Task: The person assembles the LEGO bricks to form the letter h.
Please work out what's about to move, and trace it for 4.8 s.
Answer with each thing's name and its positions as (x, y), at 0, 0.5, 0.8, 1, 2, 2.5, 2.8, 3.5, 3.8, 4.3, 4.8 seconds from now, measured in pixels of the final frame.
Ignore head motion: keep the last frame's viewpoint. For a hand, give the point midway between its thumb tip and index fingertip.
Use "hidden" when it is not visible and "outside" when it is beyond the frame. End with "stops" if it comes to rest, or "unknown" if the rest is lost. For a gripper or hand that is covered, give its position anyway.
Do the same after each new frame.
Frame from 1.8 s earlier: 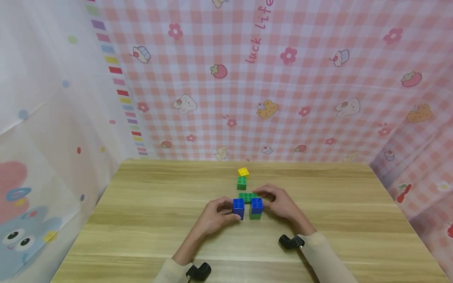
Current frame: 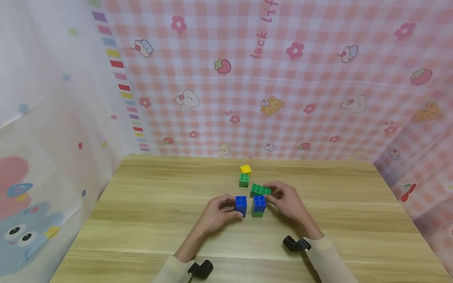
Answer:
long green 2x4 brick: (260, 191) (263, 189) (264, 188) (264, 187) (258, 188) (254, 191) (253, 193) (251, 197) stops
left hand: (239, 206) (239, 206) (239, 206) (238, 206) (239, 206) (240, 206) (241, 206) (241, 199) stops
right hand: (261, 190) (262, 188) (263, 187) (263, 186) (258, 186) (254, 188) (253, 191) (251, 194) stops

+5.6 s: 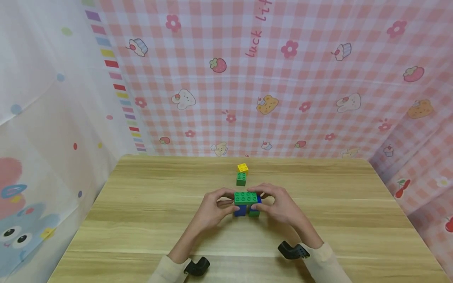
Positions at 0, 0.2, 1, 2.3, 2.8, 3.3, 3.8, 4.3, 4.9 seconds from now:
left hand: (237, 198) (237, 198) (238, 198) (239, 198) (239, 199) (238, 199) (239, 198) (233, 196) (229, 185)

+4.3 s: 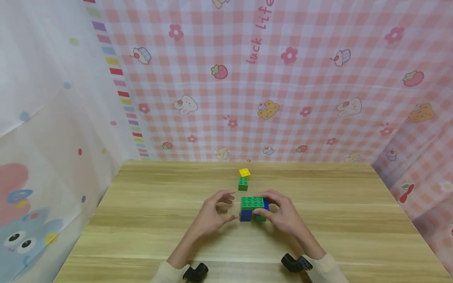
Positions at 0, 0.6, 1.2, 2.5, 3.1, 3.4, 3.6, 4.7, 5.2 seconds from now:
small square green brick: (243, 184) (243, 184) (243, 184) (243, 184) (241, 186) (240, 187) (239, 188) (233, 192) (232, 192)
left hand: (235, 200) (231, 189) (236, 181) (241, 183) (240, 184) (241, 185) (240, 186) (234, 189) (233, 190)

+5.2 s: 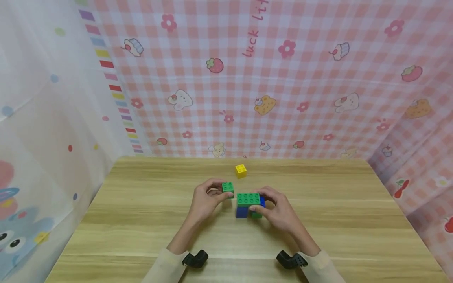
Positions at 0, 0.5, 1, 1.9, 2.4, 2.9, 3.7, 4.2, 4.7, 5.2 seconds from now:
small square green brick: (228, 189) (228, 188) (231, 187) (242, 190) (244, 191) (243, 193) (244, 194) (243, 194) (243, 194) (248, 195)
left hand: (229, 187) (229, 186) (232, 184) (242, 187) (244, 190) stops

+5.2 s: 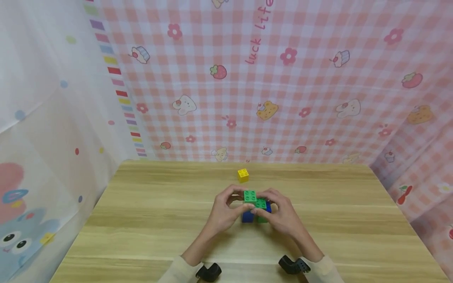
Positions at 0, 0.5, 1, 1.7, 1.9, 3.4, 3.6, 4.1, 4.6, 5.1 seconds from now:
square yellow brick: (243, 175) (243, 175) (243, 175) (243, 175) (243, 175) (243, 174) (243, 175) (242, 177) (240, 182) (237, 185)
left hand: (248, 195) (247, 193) (235, 181) (234, 177) (235, 175) (241, 173) (241, 174) (240, 174) (238, 179) (237, 181)

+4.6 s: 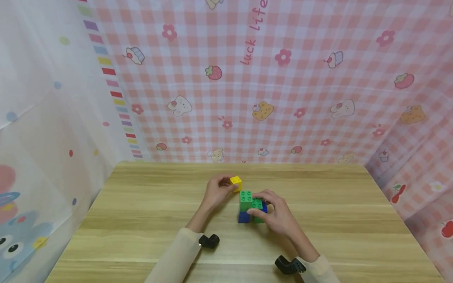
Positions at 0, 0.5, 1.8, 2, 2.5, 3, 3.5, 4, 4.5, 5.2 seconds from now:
square yellow brick: (236, 182) (233, 185) (229, 184) (229, 183) (231, 181) (237, 182) (245, 188) (246, 189) stops
left hand: (235, 180) (233, 181) (228, 181) (228, 181) (230, 179) (235, 180) (243, 183) (245, 186) stops

